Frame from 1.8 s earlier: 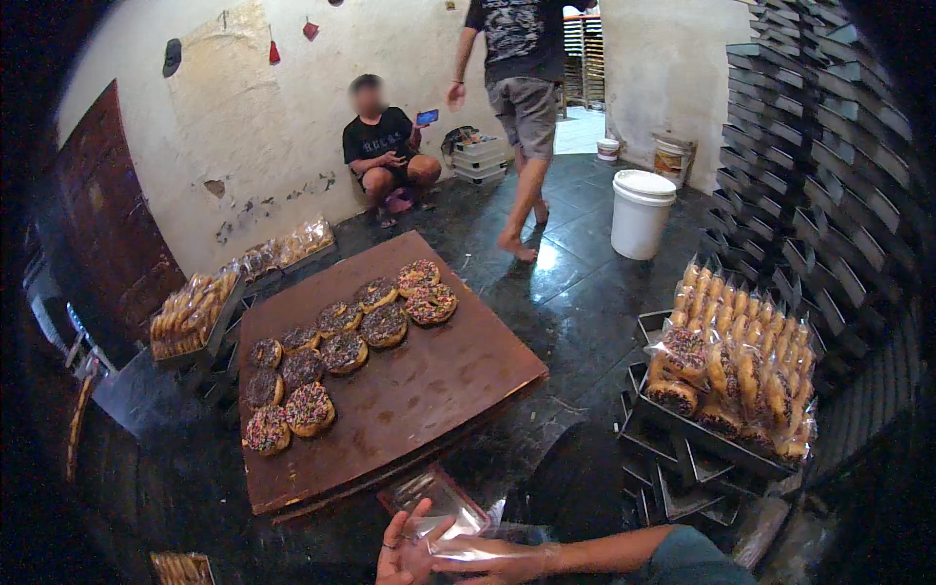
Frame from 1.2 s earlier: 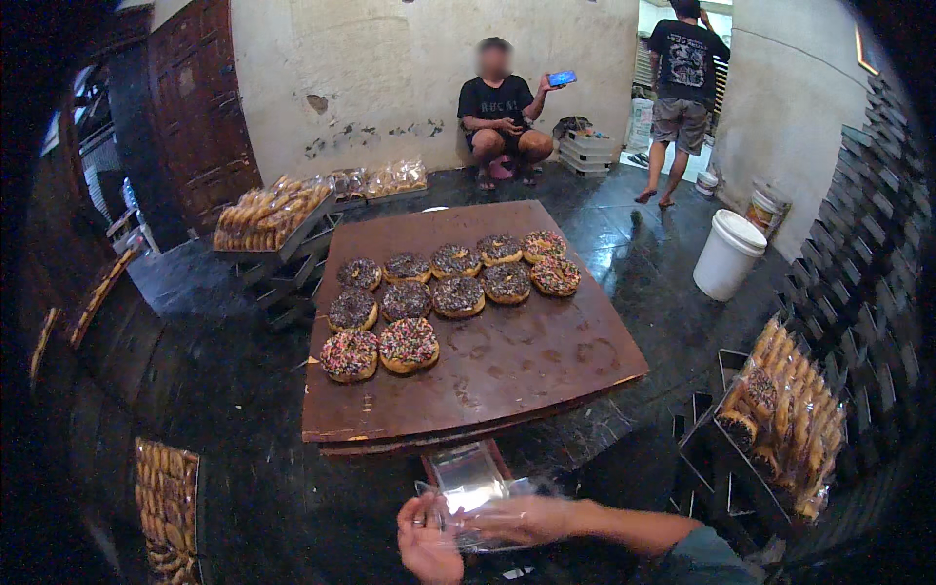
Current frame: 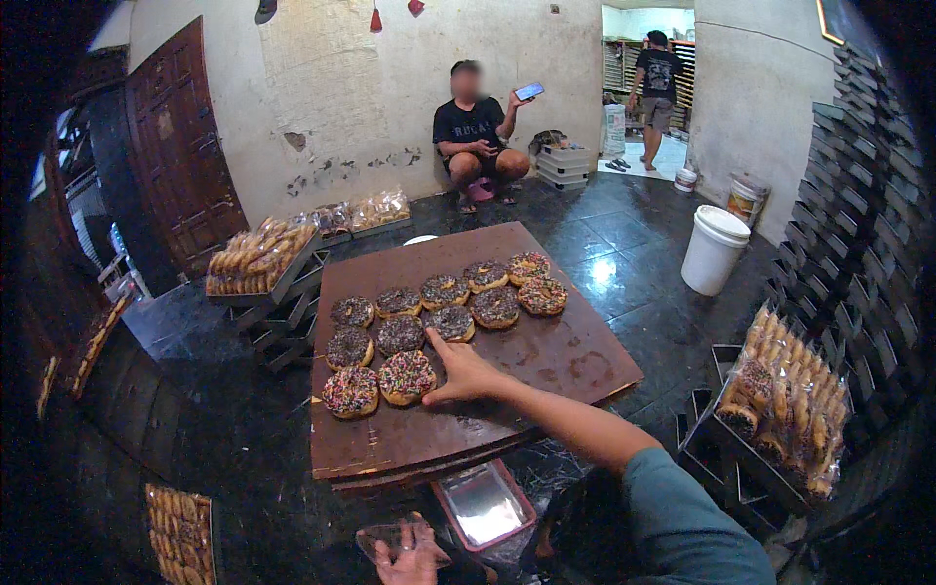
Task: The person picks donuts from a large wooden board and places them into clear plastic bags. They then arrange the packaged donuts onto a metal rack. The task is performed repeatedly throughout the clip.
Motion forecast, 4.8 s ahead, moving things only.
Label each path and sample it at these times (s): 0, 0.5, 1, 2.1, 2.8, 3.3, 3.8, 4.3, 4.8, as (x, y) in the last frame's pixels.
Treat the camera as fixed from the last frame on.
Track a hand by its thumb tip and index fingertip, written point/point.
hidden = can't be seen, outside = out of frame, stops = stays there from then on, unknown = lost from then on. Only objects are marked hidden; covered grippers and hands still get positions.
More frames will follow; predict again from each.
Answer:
rainbow sprinkle donut: (407, 376) (402, 374) (511, 498) (443, 513) (479, 508) (487, 519) (561, 532) (590, 532) (587, 537)
clear plastic bag: (401, 544) (413, 523) (455, 515) (446, 518) (485, 512) (495, 523) (556, 516) (580, 523) (580, 530)
left hand: (378, 544)/(405, 519) (388, 534)/(402, 515) (395, 524)/(418, 497) (401, 547)/(431, 525) (455, 523)/(465, 495) (430, 531)/(478, 503) (502, 514)/(506, 503) (535, 532)/(527, 519) (540, 540)/(531, 538)
right hand: (427, 401)/(434, 328) (403, 394)/(420, 325) (527, 523)/(499, 430) (450, 524)/(444, 514) (507, 583)/(508, 571) (545, 530)/(530, 512) (586, 487)/(578, 489) (640, 519)/(633, 514) (642, 511)/(636, 514)

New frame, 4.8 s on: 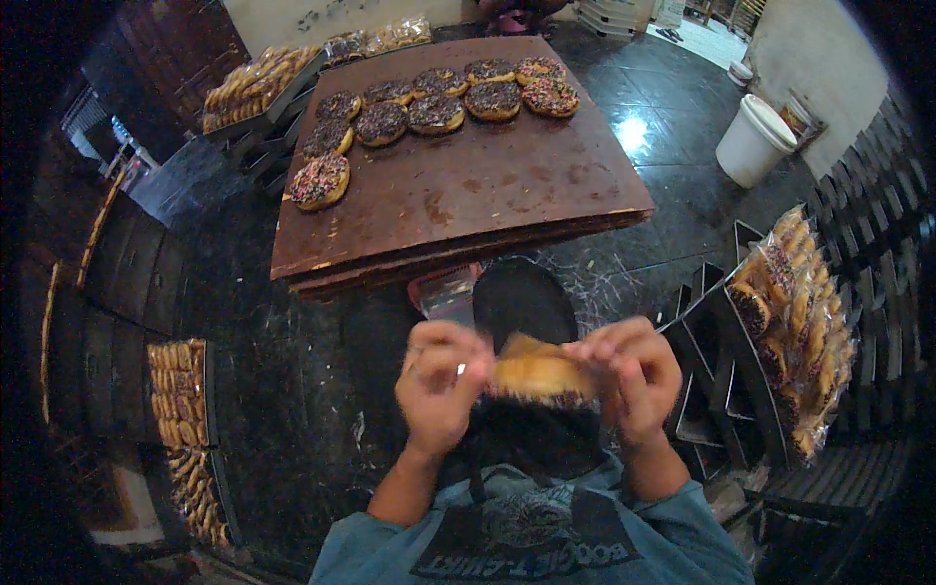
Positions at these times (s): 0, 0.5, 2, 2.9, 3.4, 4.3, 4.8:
rainbow sprinkle donut: (540, 379) (532, 385) (743, 411) hidden hidden hidden hidden
clear plastic bag: (537, 370) (534, 357) (740, 414) hidden hidden hidden hidden
clear plastic bag: hidden hidden hidden hidden hidden (459, 369) (540, 373)
left hand: (486, 372)/(475, 366) (500, 336)/(495, 322) (560, 399)/(589, 388) (467, 378)/(472, 359) (454, 393)/(451, 373) (415, 359)/(458, 352) (480, 375)/(484, 303)
right hand: (621, 365)/(612, 368) (579, 336)/(573, 336) (772, 454)/(773, 369) (827, 419)/(870, 372) (449, 342)/(449, 329) (467, 397)/(438, 386) (499, 428)/(465, 389)

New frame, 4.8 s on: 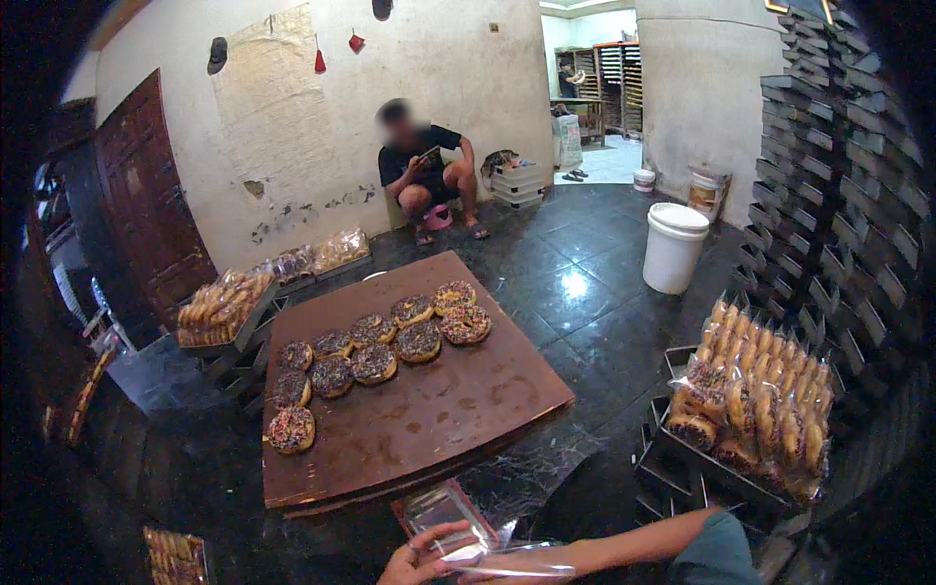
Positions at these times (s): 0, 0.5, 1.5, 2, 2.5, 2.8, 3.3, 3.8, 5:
rainbow sprinkle donut: (291, 430) (291, 430) (296, 428) (348, 525) (362, 550) (344, 541) (378, 552) (406, 559) (488, 535)
clear plastic bag: (503, 557) (460, 562) (327, 551) (352, 541) (362, 555) (349, 550) (387, 559) (408, 562) (487, 535)
left hand: (450, 569)/(444, 516) outside/(403, 541) (306, 565)/(327, 540) (302, 563)/(314, 524) (321, 580)/(349, 548) (321, 565)/(345, 525) (341, 558)/(373, 531) (367, 555)/(406, 527) (454, 553)/(452, 560)
right hand: outside/(444, 579) outside/(420, 557) (308, 446)/(312, 381) (376, 553)/(348, 470) (350, 537)/(347, 529) outside outside (429, 577)/(427, 567) (534, 535)/(539, 538)

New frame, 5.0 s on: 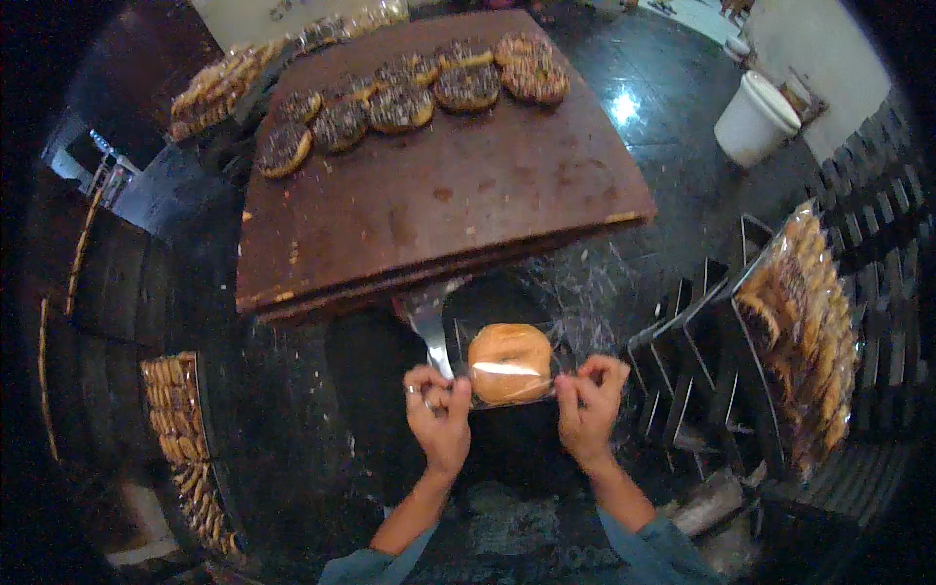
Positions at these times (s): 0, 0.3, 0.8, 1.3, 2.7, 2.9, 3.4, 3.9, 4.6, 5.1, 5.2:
rainbow sprinkle donut: (509, 364) (496, 384) (799, 471) (834, 440) hidden hidden hidden hidden hidden hidden hidden
clear plastic bag: (507, 364) (496, 379) (803, 470) (835, 440) hidden hidden hidden hidden hidden hidden hidden
clear plastic bag: hidden hidden hidden hidden hidden hidden (450, 348) (449, 412) (480, 405) (336, 388) (346, 399)
left hand: (462, 381)/(458, 390) (457, 387)/(455, 382) (514, 452)/(539, 428) (821, 461)/(868, 408) (426, 443)/(427, 390) (429, 433)/(419, 384) (447, 410)/(454, 384) (399, 373)/(409, 298) (362, 440)/(402, 320) (276, 408)/(276, 364) (277, 400)/(294, 360)
right hand: (564, 379)/(567, 384) (541, 392)/(547, 383) (804, 526)/(827, 425) (810, 450)/(846, 420) (456, 348)/(457, 342) (451, 332)/(447, 323) (453, 345)/(443, 337) (497, 441)/(457, 416) (478, 456)/(459, 385) (537, 268)/(538, 233) (550, 145)/(583, 90)

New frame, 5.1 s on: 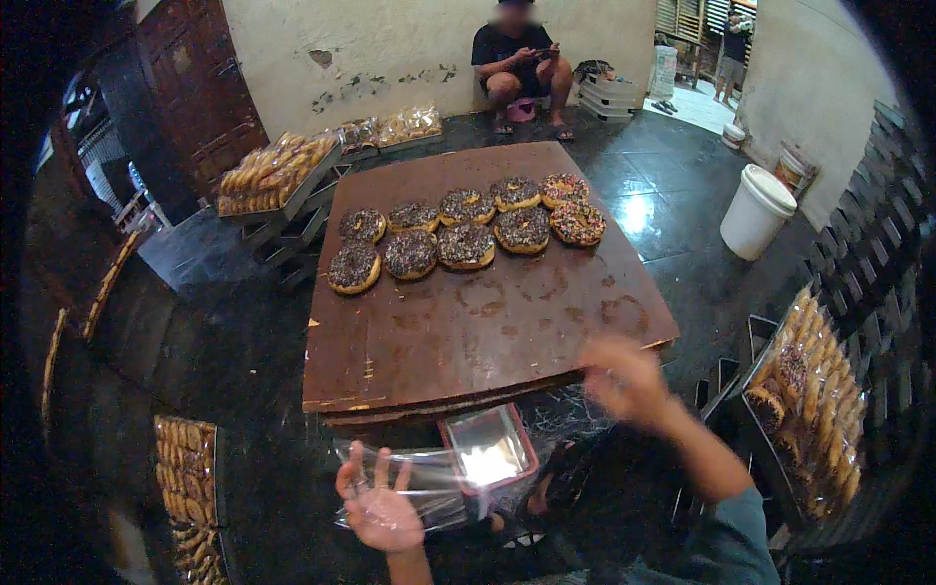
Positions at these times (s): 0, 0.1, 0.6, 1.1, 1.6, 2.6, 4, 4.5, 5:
rainbow sprinkle donut: (578, 224) (578, 224) (614, 319) (470, 475) (445, 497) (446, 472) (571, 511) (574, 476) (744, 456)
clear plastic bag: (409, 486) (412, 495) (481, 477) (468, 482) (461, 502) (455, 495) (571, 497) (574, 470) (738, 445)
left hand: (348, 498)/(352, 459) (343, 490)/(363, 457) (434, 471)/(472, 451) (387, 488)/(423, 446) (374, 496)/(418, 454) (405, 475)/(451, 449) (539, 472)/(533, 454) (531, 480)/(527, 500) (637, 548)/(648, 535)
right hand: (587, 388)/(588, 359) (598, 281)/(626, 229) (606, 344)/(643, 266) (491, 516)/(498, 427) (477, 477)/(473, 460) (554, 518)/(547, 512) (608, 465)/(600, 460) (615, 483)/(615, 490) (800, 465)/(750, 402)

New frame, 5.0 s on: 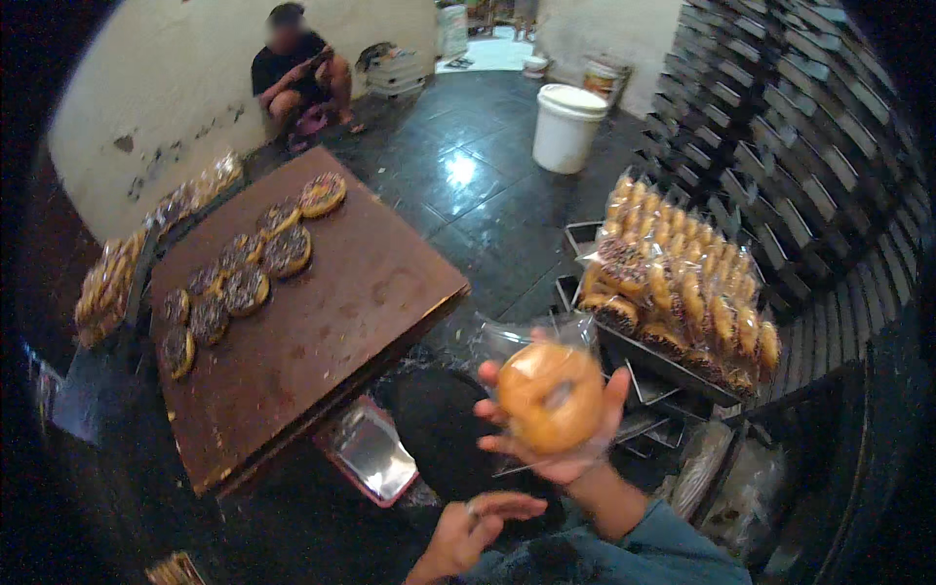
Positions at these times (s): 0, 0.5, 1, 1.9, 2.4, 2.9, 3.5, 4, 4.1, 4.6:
rainbow sprinkle donut: (550, 396) (622, 210) (625, 198) hidden hidden hidden hidden hidden hidden hidden
clear plastic bag: (546, 383) (623, 206) (625, 195) hidden hidden hidden hidden hidden hidden hidden
clear plastic bag: hidden hidden hidden hidden (359, 475) (389, 494) (385, 493) (348, 515) (320, 521) (329, 529)
left hand: (500, 520)/(515, 500) (398, 489)/(405, 477) (388, 491)/(392, 479) (425, 506)/(414, 492) (363, 500)/(382, 484) (324, 516)/(318, 450) (343, 513)/(339, 471) (305, 545)/(282, 502) (273, 559)/(251, 519) (311, 547)/(307, 525)
right hand: (648, 372)/(539, 332) (629, 233)/(618, 195) (623, 215)/(617, 190) (382, 471)/(364, 443) (389, 480)/(367, 480) (439, 524)/(393, 521) (392, 526)/(351, 494) (425, 509)/(420, 500) (414, 469)/(410, 457) (322, 210)/(352, 152)

